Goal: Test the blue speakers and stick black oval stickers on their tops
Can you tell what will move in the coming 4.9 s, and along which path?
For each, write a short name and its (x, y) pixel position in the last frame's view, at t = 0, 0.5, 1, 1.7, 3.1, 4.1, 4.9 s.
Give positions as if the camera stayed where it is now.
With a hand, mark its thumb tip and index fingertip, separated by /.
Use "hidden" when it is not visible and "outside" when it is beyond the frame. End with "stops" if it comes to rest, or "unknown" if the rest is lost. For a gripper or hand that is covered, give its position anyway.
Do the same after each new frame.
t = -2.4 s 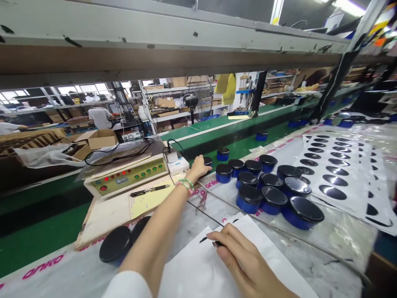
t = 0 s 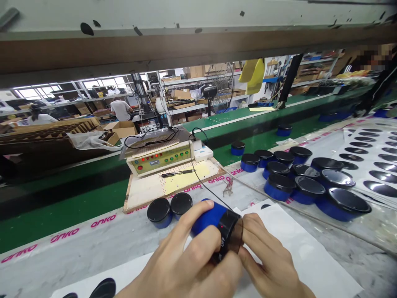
blue speaker with black top: (217, 227) (187, 204) (200, 192) stops
blue speaker with black top: (249, 162) (249, 162) (249, 162) (215, 219) (222, 225) (202, 220) (229, 228)
blue speaker with black top: (238, 148) (238, 148) (238, 148) (238, 148) (238, 148) (238, 148) (243, 199)
black test cable with plug: (208, 190) (228, 179) (247, 188) (229, 188) (200, 178) (234, 184) (226, 171)
left hand: (209, 249)/(233, 254) (199, 217)/(202, 184) (253, 163)/(243, 149) (208, 195)/(230, 196) (225, 242)/(242, 251) (209, 230)/(209, 188) (271, 221)/(245, 180)
right hand: (241, 241)/(232, 246) (264, 215)/(254, 213) (270, 223)/(258, 219) (256, 232)/(250, 232) (243, 240)/(238, 251) (264, 215)/(256, 211) (279, 225)/(270, 220)

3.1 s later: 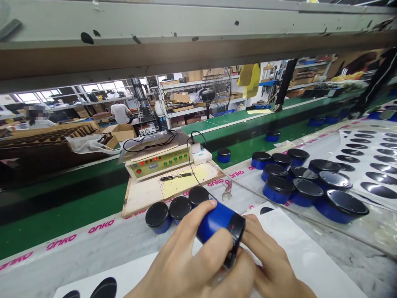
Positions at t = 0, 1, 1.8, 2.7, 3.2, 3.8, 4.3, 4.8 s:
blue speaker with black top: (221, 229) (201, 224) (228, 233) hidden hidden hidden (226, 205) (226, 201)
blue speaker with black top: (224, 155) (224, 155) (243, 202) (227, 226) (220, 217) (191, 222) (202, 227) (202, 227)
blue speaker with black top: (279, 189) (279, 189) (279, 189) (279, 189) (279, 189) (279, 189) (279, 189) (268, 174)
black test cable with plug: (198, 182) (233, 188) (224, 174) (194, 183) (201, 181) (222, 175) (249, 187) (239, 187)
left hand: (224, 248)/(241, 256) (209, 234)/(208, 192) (268, 226)/(243, 184) (226, 252)/(256, 252) (214, 238)/(235, 246) (188, 231)/(190, 189) (246, 205)/(235, 177) (295, 176)/(271, 161)
right hand: (242, 245)/(238, 256) (264, 219)/(255, 214) (278, 229)/(268, 224) (242, 227)/(229, 229) (238, 233)/(236, 245) (257, 228)/(246, 222) (267, 215)/(260, 212) (269, 235)/(257, 239)

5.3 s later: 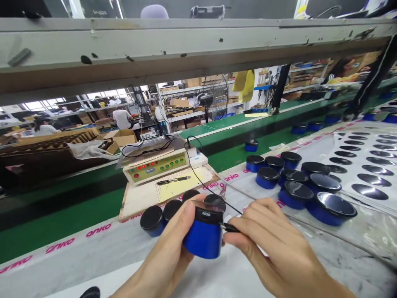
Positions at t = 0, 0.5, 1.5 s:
blue speaker with black top: (204, 231) (199, 226) (212, 222)
black test cable with plug: (210, 190) (213, 192) (196, 187)
left hand: (191, 199)/(204, 197) (212, 251)/(191, 196) (208, 243)/(223, 249)
right hand: (230, 231)/(229, 238) (227, 234)/(232, 254) (231, 232)/(231, 248)

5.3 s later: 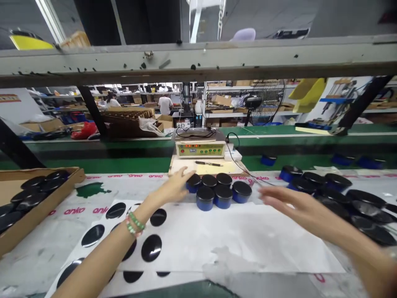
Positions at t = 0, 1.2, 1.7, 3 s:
blue speaker with black top: (193, 183) (190, 163) (165, 169) (160, 174)
blue speaker with black top: (223, 196) (223, 196) (220, 191) (233, 197)
blue speaker with black top: (205, 198) (205, 198) (205, 198) (213, 166)
left hand: (191, 192)/(197, 173) (198, 177)/(194, 161) (167, 178)/(165, 166) (223, 201)/(219, 176)
right hand: (264, 199)/(254, 194) (195, 166)/(191, 158) (210, 191)/(209, 173) (214, 159)/(208, 161)

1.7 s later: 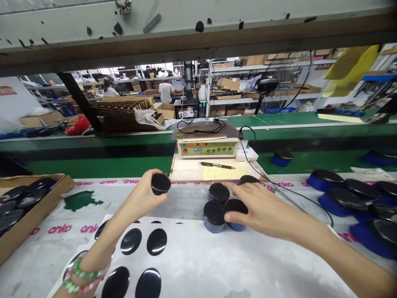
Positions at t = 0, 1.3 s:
blue speaker with black top: (161, 185) (153, 197)
blue speaker with black top: (236, 214) (253, 222)
blue speaker with black top: (214, 216) (228, 185)
left hand: (165, 193)/(163, 176) (239, 225)/(233, 188)
right hand: (223, 215)/(219, 186) (229, 173)/(219, 175)

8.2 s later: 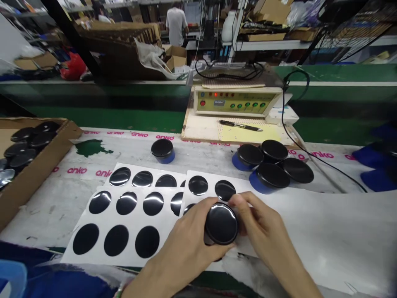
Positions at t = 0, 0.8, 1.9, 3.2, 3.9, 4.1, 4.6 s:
blue speaker with black top: (163, 151) (163, 147) (213, 217) (213, 221) (183, 160) (167, 109) (171, 105)
blue speaker with black top: (269, 178) (269, 178) (269, 178) (269, 178) (269, 178) (269, 178) (276, 185)
blue speaker with black top: (221, 223) (137, 110) stops
black oval sticker: (221, 223) (136, 106) stops
black oval sticker: (189, 209) (189, 209) (252, 221) (212, 219) (183, 156) (167, 105) (171, 100)
left hand: (226, 235)/(218, 193) (175, 158)/(168, 134) (219, 240)/(209, 183) (224, 239)/(210, 197) (195, 172)/(194, 147) (176, 104)/(174, 96) (253, 171)/(270, 145)
right hand: (237, 195)/(233, 209) (201, 222)/(199, 205) (262, 218)/(270, 225) (224, 211)/(230, 226) (265, 199)/(277, 218) (288, 194)/(289, 193) (270, 191)/(267, 168)

